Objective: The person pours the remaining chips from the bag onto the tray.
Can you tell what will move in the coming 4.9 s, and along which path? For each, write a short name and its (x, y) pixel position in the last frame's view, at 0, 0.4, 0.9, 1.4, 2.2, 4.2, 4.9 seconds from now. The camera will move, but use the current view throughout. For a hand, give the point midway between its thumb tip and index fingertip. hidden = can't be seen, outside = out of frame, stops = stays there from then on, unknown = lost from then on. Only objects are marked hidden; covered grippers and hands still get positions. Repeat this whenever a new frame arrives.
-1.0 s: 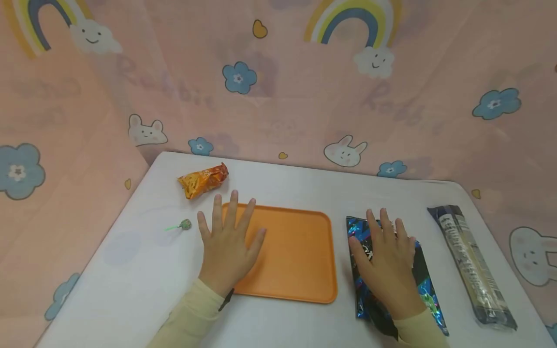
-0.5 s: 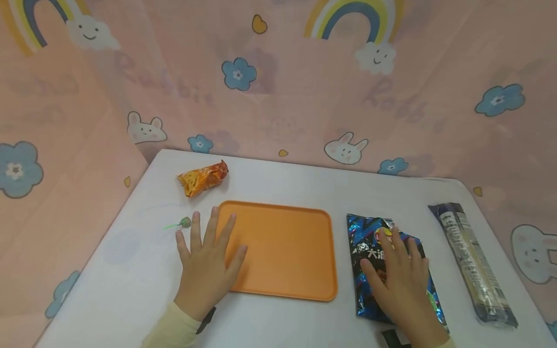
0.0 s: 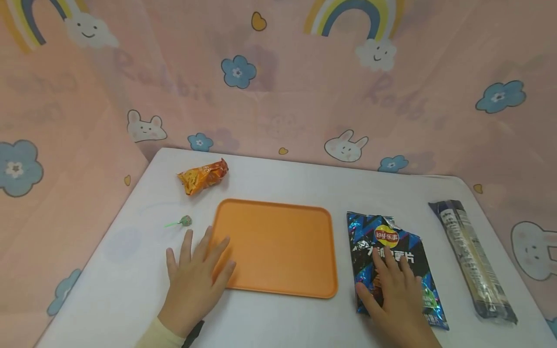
blue potato chip bag: (395, 268) (395, 268) (395, 268) (393, 265) (397, 246) (263, 213) (264, 216)
left hand: (241, 249) (238, 263) stops
right hand: (369, 263) (357, 278) (355, 282) (361, 272) (415, 262) (292, 196) unknown

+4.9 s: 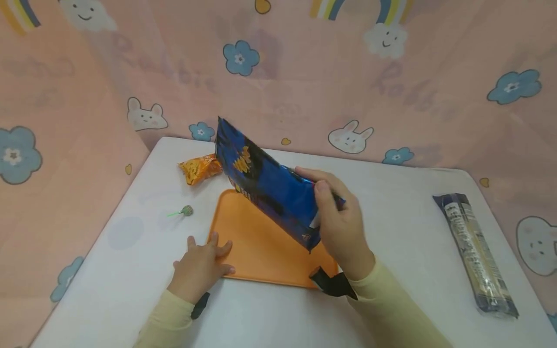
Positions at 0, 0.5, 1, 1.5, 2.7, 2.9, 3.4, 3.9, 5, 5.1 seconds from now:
blue potato chip bag: (266, 208) (266, 210) (272, 201) (272, 202) (272, 213) (277, 210) (289, 206) (295, 204) (301, 204) (301, 204)

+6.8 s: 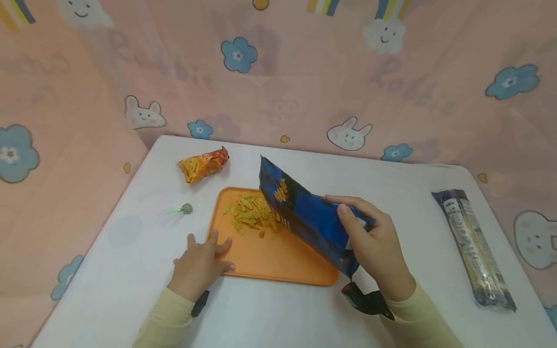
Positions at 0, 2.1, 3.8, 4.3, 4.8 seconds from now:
blue potato chip bag: (312, 216) hidden (323, 205) (305, 218) (305, 221)

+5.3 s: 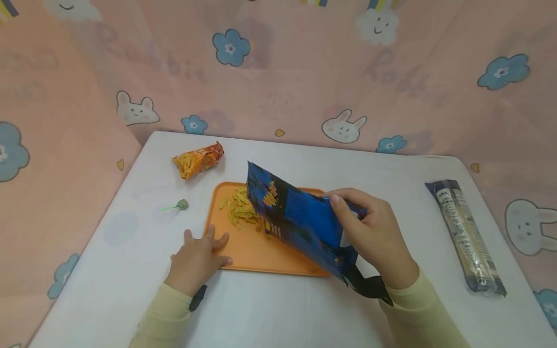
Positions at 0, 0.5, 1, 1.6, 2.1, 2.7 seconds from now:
blue potato chip bag: (300, 217) (301, 216) (347, 209) (409, 204) (392, 205) (393, 226)
right hand: (334, 196) (345, 195) (397, 194) (455, 199) (401, 226) (361, 245)

